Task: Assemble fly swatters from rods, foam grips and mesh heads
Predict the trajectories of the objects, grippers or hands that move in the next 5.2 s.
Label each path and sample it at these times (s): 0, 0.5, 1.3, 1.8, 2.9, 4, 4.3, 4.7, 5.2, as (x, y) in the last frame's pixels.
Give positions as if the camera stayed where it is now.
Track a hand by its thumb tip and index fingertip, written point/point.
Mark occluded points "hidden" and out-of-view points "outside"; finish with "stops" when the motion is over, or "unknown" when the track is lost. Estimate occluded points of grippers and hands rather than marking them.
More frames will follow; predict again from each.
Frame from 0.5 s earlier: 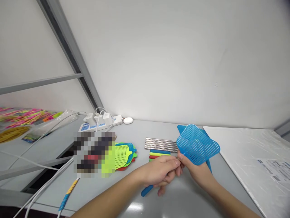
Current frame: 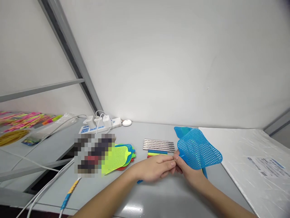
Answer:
blue fly swatter: (182, 155) (186, 152) (200, 143) (216, 141) (215, 152) (270, 199) (259, 198) (248, 191) (248, 200)
left hand: (176, 162)/(174, 174) (174, 161)/(172, 168) (165, 151)/(160, 155) (158, 146)/(153, 150) (140, 145)/(129, 147) (132, 175)/(128, 188) (147, 184)/(140, 206) (137, 179)/(127, 199) (135, 179)/(124, 201)
right hand: (175, 155)/(177, 166) (178, 151)/(180, 160) (187, 140)/(191, 152) (192, 137)/(198, 152) unknown

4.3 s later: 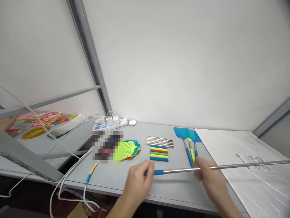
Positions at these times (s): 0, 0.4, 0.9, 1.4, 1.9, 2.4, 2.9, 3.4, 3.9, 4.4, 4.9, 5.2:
blue fly swatter: (224, 167) (220, 165) (219, 169) (214, 158) (193, 154) (176, 152) (176, 155) (196, 150) (197, 141) (193, 142) (191, 142) (190, 137)
left hand: (151, 163)/(146, 176) (144, 160)/(137, 173) (143, 161)/(135, 174) (144, 160)/(137, 175) (131, 157)/(126, 171) (126, 157)/(121, 171) (151, 153)/(144, 165) (184, 160)/(185, 174) (202, 159)/(201, 168) (192, 159)/(193, 163) (190, 159)/(191, 161) (183, 157)/(183, 161)

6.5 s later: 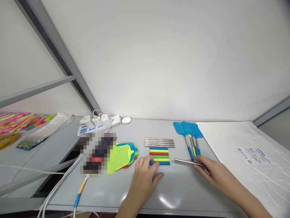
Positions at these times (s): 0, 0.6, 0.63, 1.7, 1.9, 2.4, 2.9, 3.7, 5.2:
telescopic metal rod: (189, 162) (165, 164) (164, 164) (187, 173) (187, 177) (162, 186) (153, 174) (135, 181) (84, 186)
neon yellow foam grip: (161, 160) (161, 160) (161, 160) (177, 164) (178, 168) (160, 183) (140, 181) (112, 194) (76, 207)
left hand: (160, 172)/(160, 166) (153, 167)/(156, 163) (153, 167)/(156, 164) (155, 160)/(157, 160) (156, 161)/(158, 158) (157, 191)/(161, 183) (136, 188)/(143, 180) (90, 180)/(114, 175) (71, 214)/(84, 209)
right hand: (197, 166)/(196, 166) (174, 163)/(169, 163) (173, 163)/(168, 163) (195, 170)/(188, 166) (195, 173)/(189, 171) (169, 183)/(164, 176) (159, 173)/(158, 171) (136, 180)/(138, 185) (112, 186)/(107, 160)

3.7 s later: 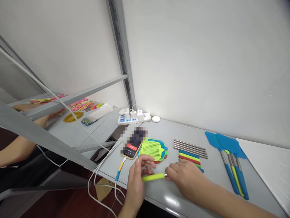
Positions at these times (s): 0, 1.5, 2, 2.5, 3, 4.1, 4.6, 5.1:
telescopic metal rod: (166, 176) (126, 164) (127, 167) (188, 155) (223, 195) (218, 189) (220, 194) (221, 199)
neon yellow foam grip: (153, 177) (118, 182) (123, 183) (188, 175) (223, 217) (214, 203) (216, 207) (216, 211)
neon yellow mesh swatter head: (151, 150) (151, 150) (148, 154) (234, 147) (267, 196) (259, 190) (260, 192) (265, 199)
left hand: (140, 159)/(154, 162) (122, 180)/(126, 181) (126, 180)/(132, 181) (184, 169)/(188, 174) (211, 200)/(206, 202) (204, 197)/(202, 192) (205, 199)/(204, 196) (204, 205)/(204, 198)
right hand: (169, 175)/(172, 180) (145, 172)/(143, 148) (150, 163)/(145, 154) (259, 163)/(239, 157) (275, 210)/(263, 212) (260, 202)/(254, 210) (261, 204)/(253, 213) (261, 210)/outside

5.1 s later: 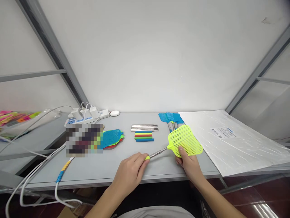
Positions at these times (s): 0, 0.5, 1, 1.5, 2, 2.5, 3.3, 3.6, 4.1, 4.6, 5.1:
telescopic metal rod: (158, 153) (159, 156) (156, 155) (161, 160) (163, 161) (143, 154) (145, 163) (146, 161) (139, 159) (139, 160) (143, 160)
neon yellow foam grip: (147, 158) (149, 162) (147, 160) (148, 167) (149, 177) (150, 189) (158, 166) (158, 165) (168, 164) (178, 163) (190, 162)
neon yellow mesh swatter head: (184, 141) (184, 140) (183, 142) (186, 141) (180, 137) (138, 124) (109, 151) (114, 147) (104, 156) (91, 157) (110, 158)
left hand: (146, 162)/(149, 159) (150, 162)/(150, 172) (147, 163)/(148, 158) (159, 166)/(156, 171) (163, 167)/(161, 179) (144, 158)/(152, 166) (122, 157)/(129, 151) (128, 154)/(137, 151) (125, 158)/(126, 153) (114, 158)/(115, 152) (118, 160)/(128, 152)
right hand: (178, 146)/(180, 159) (179, 146)/(181, 156) (175, 148)/(179, 159) (176, 151)/(184, 167) (165, 146)/(170, 158) (161, 155)/(155, 160) (156, 170)/(152, 169) (151, 166)/(157, 175) (144, 162)/(147, 166) (153, 159)/(162, 170) (152, 162)/(151, 166)

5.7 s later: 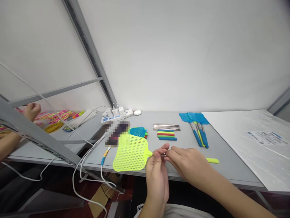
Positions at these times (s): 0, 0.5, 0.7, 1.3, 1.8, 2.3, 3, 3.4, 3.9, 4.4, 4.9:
telescopic metal rod: (164, 156) (168, 157) (174, 156) (166, 152) (156, 148) (164, 136) (178, 123) (177, 131) (175, 137) (197, 140) (253, 145)
neon yellow foam grip: (211, 160) (240, 166) (244, 164) (248, 157) (270, 153) (286, 159) outside (283, 143) (289, 143) outside hidden
neon yellow mesh swatter head: (131, 153) (107, 150) (111, 149) (88, 147) (55, 143) (85, 116) (116, 115) (122, 120) (116, 128) (124, 133) (145, 143)
left hand: (158, 152)/(166, 151) (130, 149)/(140, 152) (148, 151)/(158, 148) (133, 148)/(144, 147) (135, 142)/(145, 147) (161, 131)/(171, 136) (168, 119)/(179, 121) (165, 126)/(172, 130) (171, 133)/(179, 135) (154, 132)/(163, 131) (170, 140)/(179, 138)
right hand: (171, 158)/(169, 160) (189, 163)/(196, 166) (190, 160)/(196, 165) (201, 157)/(205, 159) (216, 153)/(224, 155) (225, 151)/(230, 154) (222, 142)/(216, 140) (251, 137)/(236, 138) (242, 136)/(230, 138) (263, 137)/(249, 143) (242, 139)/(232, 146)

